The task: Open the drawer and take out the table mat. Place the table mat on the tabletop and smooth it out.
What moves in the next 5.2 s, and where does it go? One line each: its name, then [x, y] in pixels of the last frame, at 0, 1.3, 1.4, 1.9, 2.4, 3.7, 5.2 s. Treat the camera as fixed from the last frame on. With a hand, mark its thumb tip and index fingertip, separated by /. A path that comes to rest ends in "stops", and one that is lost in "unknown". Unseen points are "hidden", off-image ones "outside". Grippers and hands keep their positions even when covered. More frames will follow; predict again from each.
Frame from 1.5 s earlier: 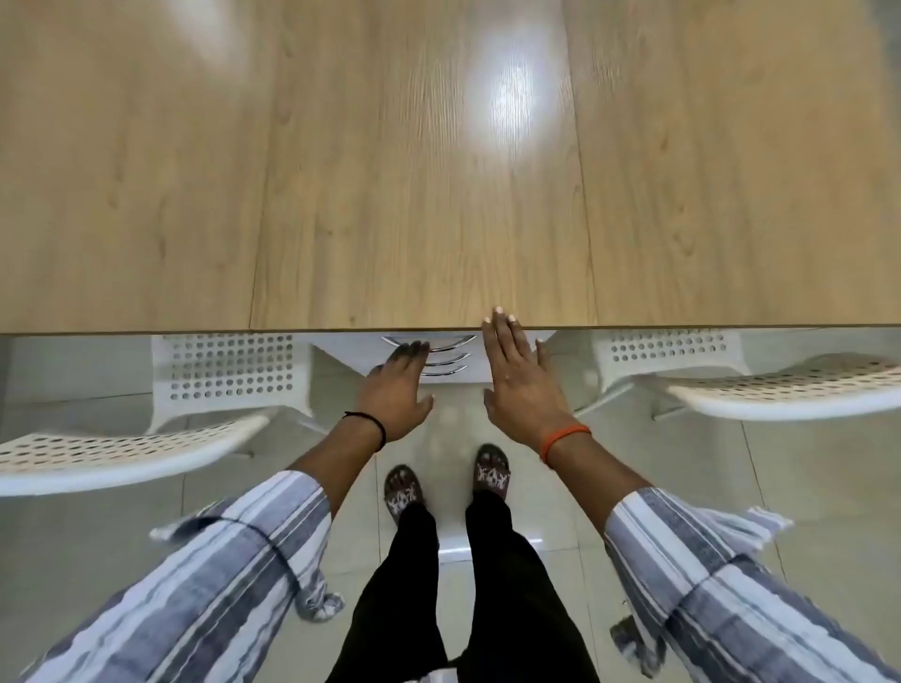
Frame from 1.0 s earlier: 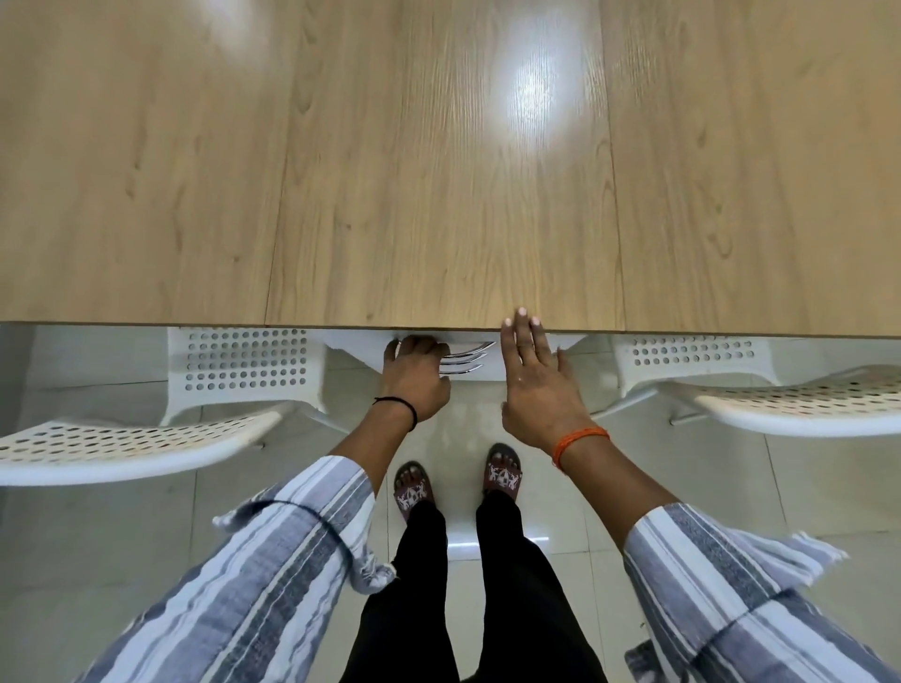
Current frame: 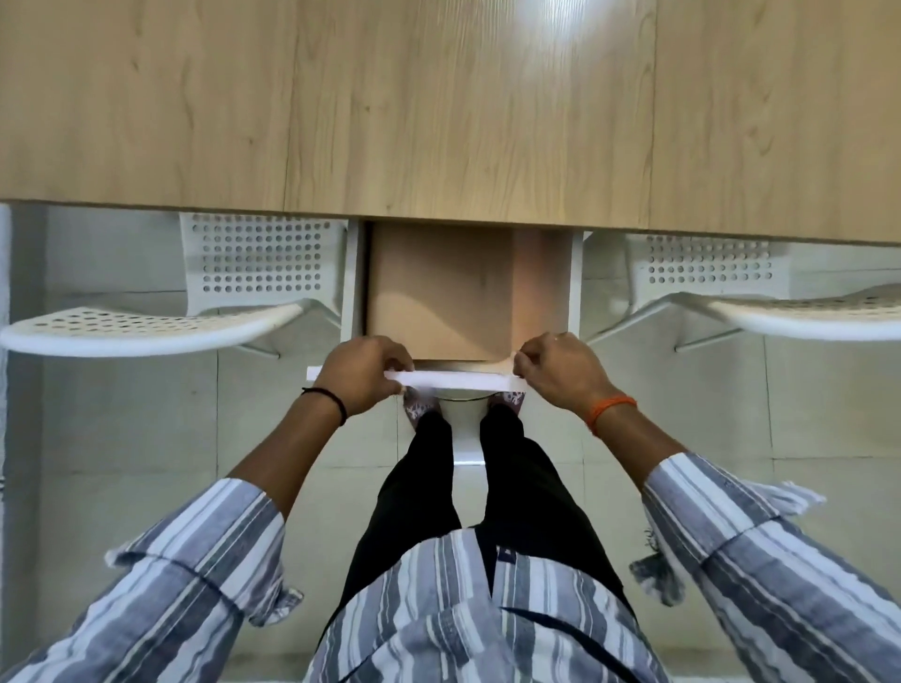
white drawer with metal handle: [458, 310] [460, 362] stops
stack of tan table mats: [441, 293] [442, 327] [443, 328] [454, 321] [467, 162] outside [456, 33]
left hand: [404, 386]/[411, 369] [417, 342]/[377, 331] [418, 341]/[386, 336] [401, 363]/[412, 335] [412, 216]/[417, 195] [334, 55]/[344, 51] [401, 244]/[394, 133]
right hand: [520, 352]/[522, 368] [500, 370]/[513, 359] [498, 372]/[518, 356] [492, 371]/[523, 335] [572, 227]/[585, 211] [593, 90]/[593, 72] [481, 208]/[497, 112]

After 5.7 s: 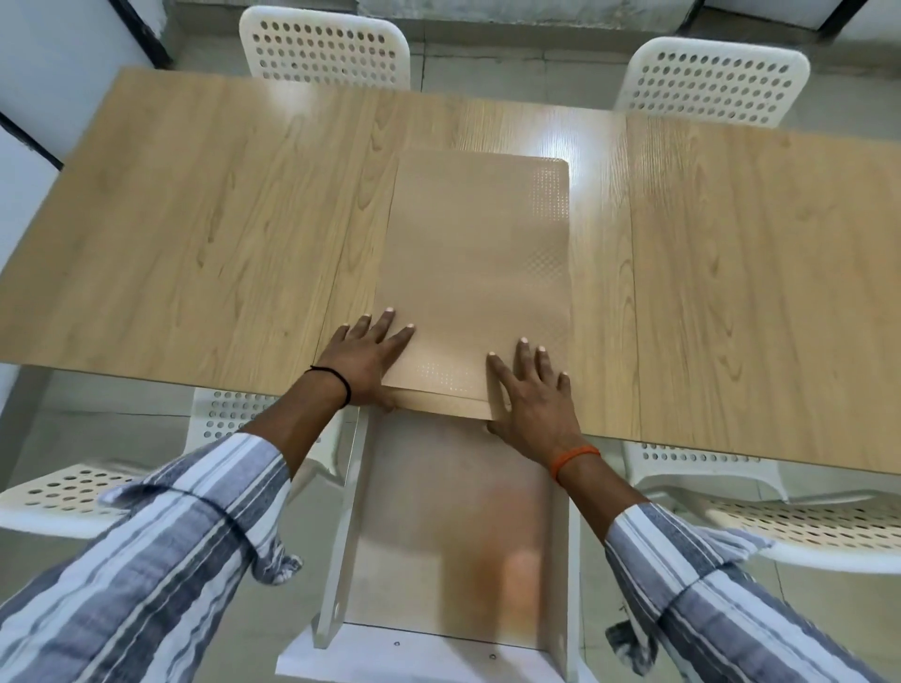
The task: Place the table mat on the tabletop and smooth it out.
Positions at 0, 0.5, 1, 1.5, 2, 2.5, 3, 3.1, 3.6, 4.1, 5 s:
stack of tan table mats: [476, 275] [476, 272] [418, 271] stops
tan textured table mat: hidden hidden hidden [473, 270] [471, 274] [468, 270] [466, 284] [466, 287] [460, 301] [529, 323] [806, 415]
left hand: [394, 405]/[411, 320] [414, 385]/[398, 307] [396, 320]/[368, 308] [379, 320]/[365, 305] [371, 339]/[373, 317] [357, 354]/[367, 320] [367, 335]/[361, 336] [369, 341]/[361, 335] [378, 329]/[371, 334] [435, 313]/[441, 308] [707, 393]/[703, 397]
right hand: [486, 422]/[497, 350] [476, 415]/[489, 344] [502, 372]/[548, 338] [525, 353]/[541, 339] [521, 386]/[538, 353] [544, 378]/[555, 355] [537, 375]/[547, 349] [535, 376]/[540, 346] [546, 350]/[545, 306] [637, 363]/[627, 337] outside

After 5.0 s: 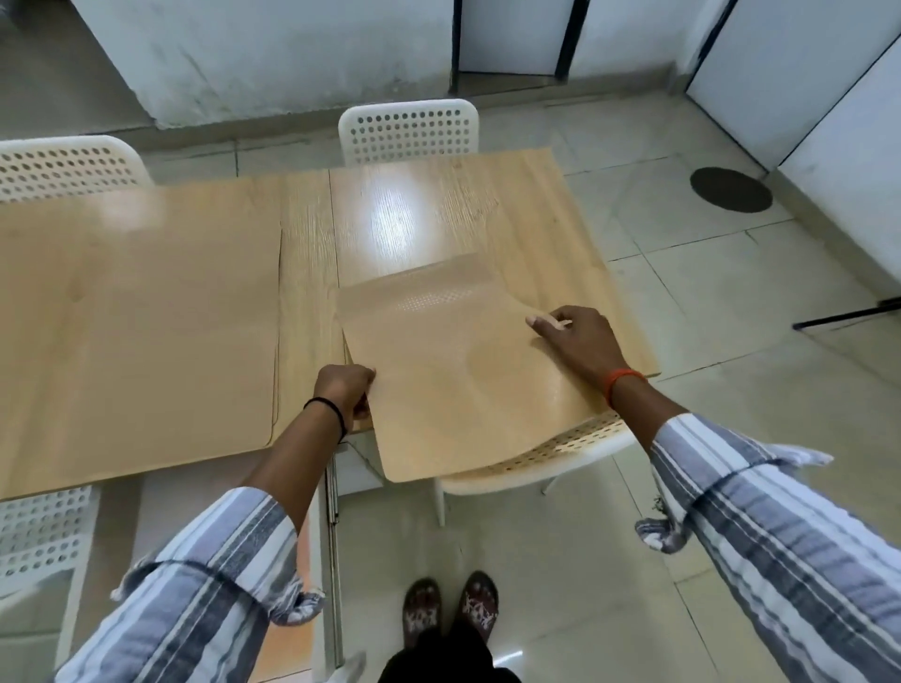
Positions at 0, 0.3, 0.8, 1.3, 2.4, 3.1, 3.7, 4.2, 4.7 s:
tan textured table mat: [462, 366] [430, 324] [464, 329] [488, 335] [501, 314] [509, 322] [515, 317] [516, 315] [527, 317]
left hand: [369, 372]/[370, 377] [374, 387]/[382, 376] [436, 360]/[432, 385] [447, 392]/[431, 336] [494, 368]/[497, 361] [515, 385]/[511, 364] [511, 359]/[496, 337] [436, 330]/[420, 287] [478, 289]/[455, 259]
right hand: [530, 316]/[542, 328] [554, 301]/[551, 308] [573, 348]/[568, 329] [586, 321]/[601, 274] [556, 374]/[540, 362] [590, 377]/[570, 358] [528, 355]/[536, 321] [435, 304]/[429, 280] [521, 285]/[523, 261]

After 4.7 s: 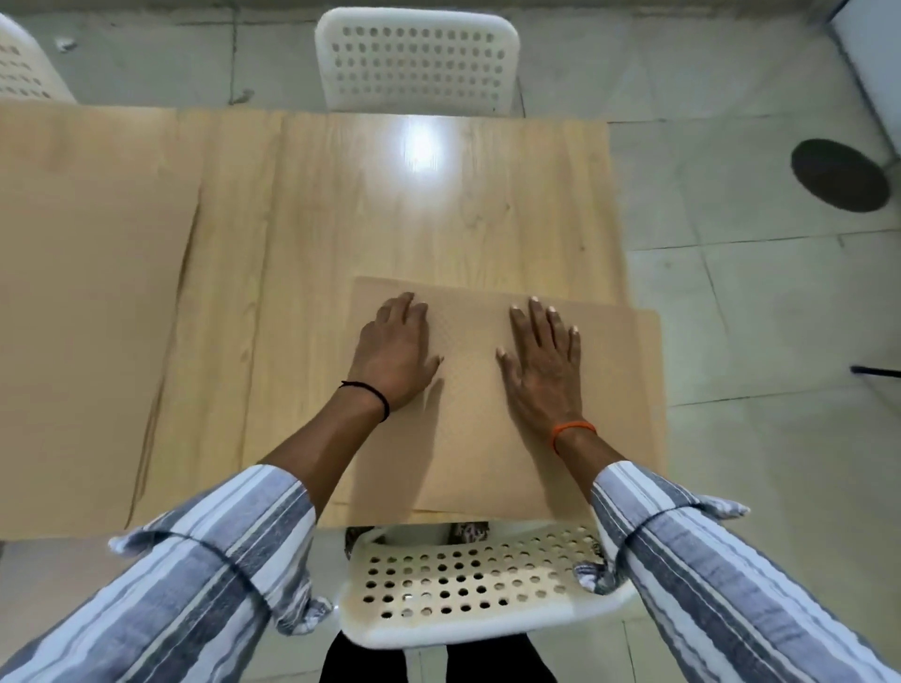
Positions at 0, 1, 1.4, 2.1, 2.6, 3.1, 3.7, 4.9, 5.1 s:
tan textured table mat: [500, 401] [478, 401] stops
left hand: [439, 353]/[417, 298] [449, 353]/[429, 300] [451, 352]/[432, 301] [436, 342]/[425, 295] [444, 345]/[427, 296] [445, 348]/[428, 297] [567, 455]/[556, 406] [395, 440]/[374, 390] [395, 438]/[373, 388]
right hand: [504, 350]/[517, 310] [542, 351]/[572, 312] [550, 357]/[576, 317] [486, 336]/[499, 290] [568, 327]/[597, 288] [585, 433]/[616, 391] [593, 433]/[617, 391] [471, 417]/[487, 366] [461, 413]/[482, 363]

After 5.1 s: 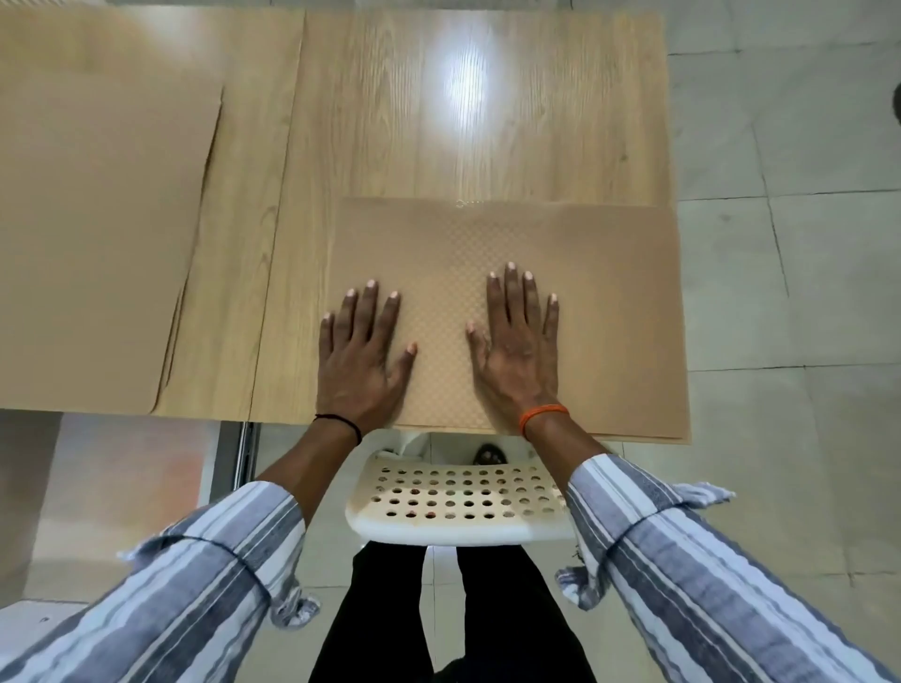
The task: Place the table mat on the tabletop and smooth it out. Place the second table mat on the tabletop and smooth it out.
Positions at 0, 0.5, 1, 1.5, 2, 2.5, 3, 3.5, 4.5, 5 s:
left hand: [407, 345]/[388, 294] [432, 253]/[427, 209] [408, 348]/[389, 296] [352, 376]/[342, 352] [104, 462]/[138, 452] outside outside outside outside outside
right hand: [477, 326]/[502, 276] [482, 324]/[503, 274] [481, 324]/[502, 276] [476, 320]/[497, 281] [222, 411]/[215, 408] outside/[6, 518] [43, 418]/[83, 366] [86, 381]/[146, 351] [70, 374]/[108, 350] [83, 365]/[117, 346]

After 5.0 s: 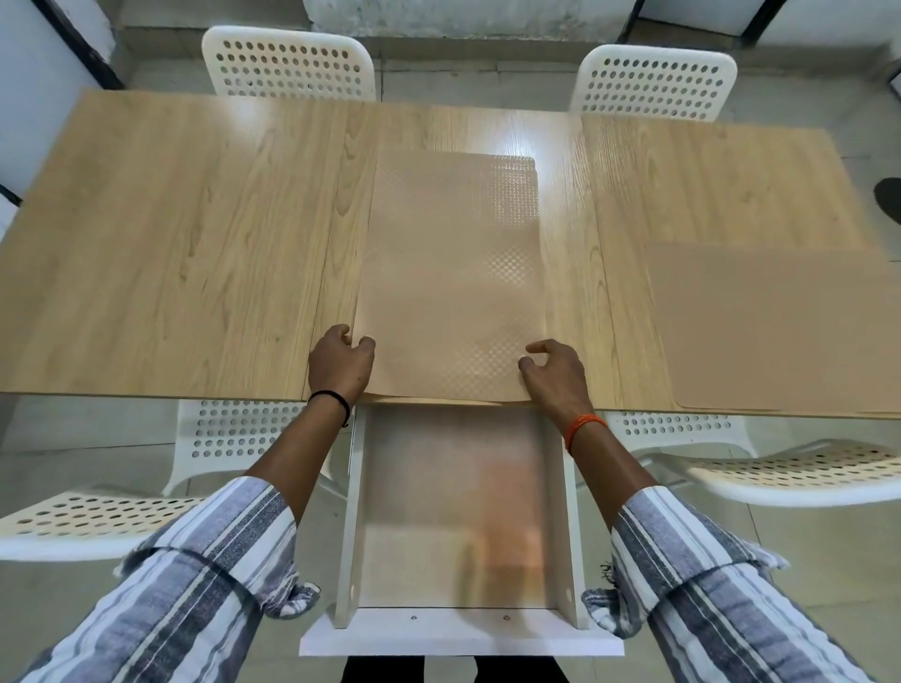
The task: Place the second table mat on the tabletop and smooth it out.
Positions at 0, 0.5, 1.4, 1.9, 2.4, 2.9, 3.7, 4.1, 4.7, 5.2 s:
tan textured table mat: [452, 272] [454, 274] [435, 320] [318, 356] [156, 370] [65, 336] [102, 307] stops
left hand: [365, 337]/[345, 325] [366, 334]/[358, 335] [326, 352]/[352, 328] [199, 401]/[216, 406] [66, 414]/[85, 408] [51, 399]/[70, 398] [31, 380]/[36, 385] [20, 388]/[23, 394] [2, 389]/[17, 348] [0, 386]/[16, 350]
right hand: [524, 358]/[529, 346] [533, 349]/[543, 332] [499, 370]/[497, 358] [406, 364]/[387, 346] [225, 339]/[217, 287] [59, 415]/[91, 359] [152, 399]/[150, 371] [160, 401]/[152, 367] [138, 401]/[130, 352] [120, 394]/[115, 357]

